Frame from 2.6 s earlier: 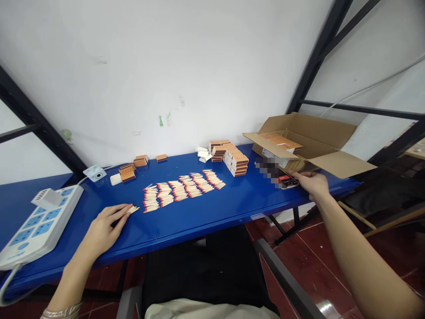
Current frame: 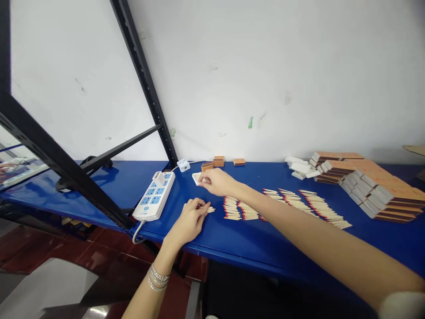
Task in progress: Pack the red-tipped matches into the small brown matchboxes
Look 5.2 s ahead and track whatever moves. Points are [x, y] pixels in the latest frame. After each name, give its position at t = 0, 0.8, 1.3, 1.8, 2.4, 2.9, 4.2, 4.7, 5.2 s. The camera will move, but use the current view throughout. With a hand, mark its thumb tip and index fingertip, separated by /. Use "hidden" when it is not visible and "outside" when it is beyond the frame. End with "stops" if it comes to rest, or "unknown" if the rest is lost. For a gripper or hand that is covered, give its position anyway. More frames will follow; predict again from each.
white matchbox tray: [198, 178] [241, 238] [241, 242] [241, 242] [241, 242] [244, 240] [240, 234] stops
bunch of red-tipped matches: [210, 210] [221, 223] [212, 221] [214, 218] [219, 213] [241, 233] [240, 234] stops
left hand: [206, 212]/[213, 204] [215, 226]/[228, 216] [211, 222]/[217, 209] [210, 221]/[213, 221] [215, 214]/[215, 215] [234, 235]/[234, 236] [245, 248]/[234, 219] [241, 248]/[231, 222] [236, 242]/[235, 225]
right hand: [200, 184]/[200, 185] [243, 242]/[240, 234] [216, 223]/[216, 218] [217, 219]/[219, 220] [223, 212]/[224, 214] [251, 242]/[246, 235] [248, 246]/[247, 234] [246, 242]/[239, 237] [245, 233]/[237, 236]

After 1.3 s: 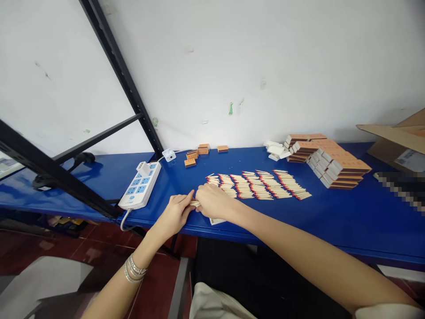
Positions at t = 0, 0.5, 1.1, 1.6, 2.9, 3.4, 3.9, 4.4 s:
bunch of red-tipped matches: [195, 204] [196, 201] [200, 196] [219, 211] [218, 212] [219, 213] [218, 214] [216, 214]
left hand: [193, 205]/[199, 193] [192, 204]/[196, 204] [196, 197]/[197, 199] [212, 213]/[213, 214] [222, 223]/[213, 200] [218, 223]/[211, 203] [214, 219]/[214, 205] [216, 220]/[215, 207]
right hand: [197, 205]/[198, 201] [198, 201]/[201, 202] [203, 195]/[205, 196] [226, 217]/[223, 212] [225, 221]/[225, 211] [222, 217]/[217, 214] [222, 211]/[215, 214] [218, 212]/[214, 215]

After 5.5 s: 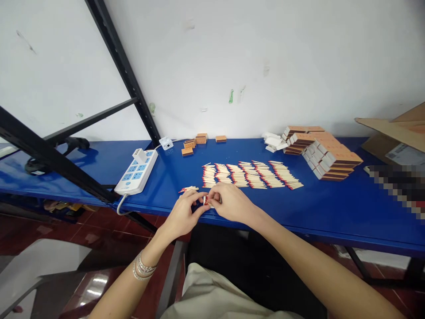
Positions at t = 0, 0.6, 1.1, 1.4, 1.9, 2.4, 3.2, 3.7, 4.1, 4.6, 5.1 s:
white matchbox tray: [207, 200] [207, 199] [212, 201] [207, 202] [206, 202] [206, 201] [215, 198] [211, 198] stops
bunch of red-tipped matches: [206, 200] [207, 199] [212, 201] [207, 202] [207, 202] [207, 201] [216, 198] [211, 198] stops
small bunch of red-tipped matches: [189, 190] [189, 190] [191, 190] [194, 189] [195, 187] [195, 182] [204, 190] [210, 196] stops
left hand: [209, 206]/[210, 196] [208, 206]/[208, 192] [190, 196]/[188, 181] [193, 191]/[195, 186] [192, 189]/[193, 190] [191, 182]/[194, 183] [208, 200]/[212, 200] [203, 203]/[205, 189] [202, 201]/[205, 194] [202, 196]/[206, 190] [200, 197]/[204, 194]
right hand: [212, 201]/[210, 204] [212, 201]/[207, 204] [210, 207]/[209, 191] [206, 208]/[203, 193] [209, 207]/[207, 191] [211, 204]/[209, 190] [213, 204]/[211, 192] [214, 203]/[213, 193] [216, 198]/[215, 201] [213, 199]/[213, 198] [212, 204]/[209, 195]

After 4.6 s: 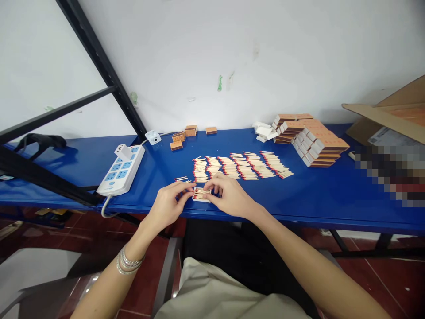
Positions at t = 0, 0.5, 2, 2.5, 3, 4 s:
left hand: [193, 192]/[197, 186] [191, 194]/[195, 190] [182, 177]/[180, 180] [198, 191]/[198, 195] [202, 197]/[201, 197] [198, 204]/[196, 191]
right hand: [204, 195]/[204, 194] [203, 200]/[200, 191] [205, 201]/[199, 193] [205, 202]/[203, 191] [207, 199]/[206, 192] [203, 206]/[198, 195]

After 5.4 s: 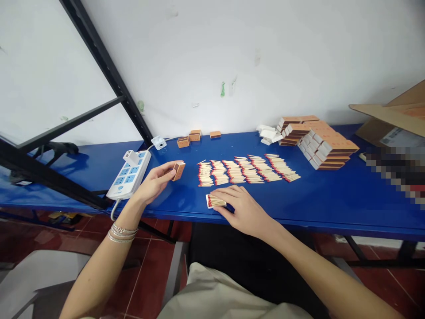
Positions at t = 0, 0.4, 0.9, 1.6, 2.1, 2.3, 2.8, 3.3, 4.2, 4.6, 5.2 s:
white matchbox tray: [215, 200] [216, 196] [220, 193] [219, 191] [224, 190] [224, 191] [226, 191] [230, 195] [232, 195] [235, 200] [239, 196]
brown matchbox sleeve: [178, 171] [189, 188] [202, 193] [201, 191] [208, 194] [210, 196] [212, 196] [214, 200] [214, 199] [217, 200] [222, 198]
bunch of red-tipped matches: [216, 200] [217, 196] [220, 193] [219, 191] [225, 189] [226, 189] [229, 189] [233, 194] [235, 194] [237, 199] [241, 195]
left hand: [178, 170]/[183, 162] [187, 175]/[197, 180] [200, 177]/[210, 188] [218, 192]/[213, 190] [218, 185]/[217, 191] [215, 184]/[216, 193] [216, 184]/[215, 192] [215, 185]/[215, 192] [222, 189]/[214, 192] [221, 181]/[216, 188] [226, 179]/[222, 187]
right hand: [216, 206]/[209, 198] [216, 201]/[209, 193] [218, 198]/[212, 190] [214, 194]/[214, 184] [217, 180]/[216, 186] [218, 182]/[218, 188] [219, 182]/[221, 189] [221, 187]/[227, 193] [224, 187]/[229, 195] [226, 192]/[230, 198] [230, 187]/[230, 192]

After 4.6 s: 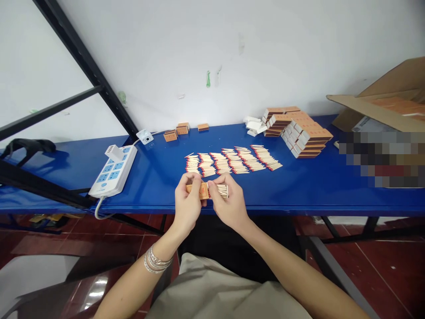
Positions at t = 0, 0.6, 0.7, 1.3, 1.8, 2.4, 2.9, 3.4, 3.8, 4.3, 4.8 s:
brown matchbox sleeve: [200, 191] [204, 189] [205, 189] [202, 190] [201, 191] [206, 197] [195, 186] [259, 144] [276, 117] [273, 112] hidden
left hand: [205, 173]/[201, 180] [210, 171]/[207, 178] [211, 172]/[208, 179] [218, 191]/[207, 177] [215, 192]/[204, 180] [204, 180]/[206, 186] [192, 172]/[195, 173] [199, 163]/[202, 159] [187, 170]/[189, 167] [180, 178]/[180, 172] [179, 152]/[172, 149]
right hand: [210, 183]/[214, 189] [214, 178]/[215, 183] [213, 178]/[214, 183] [212, 175]/[213, 185] [212, 180]/[212, 186] [216, 179]/[203, 163] [198, 196]/[198, 167] [264, 149]/[260, 142] [281, 135]/[277, 130] [283, 126]/[278, 126] [244, 133]/[243, 128]

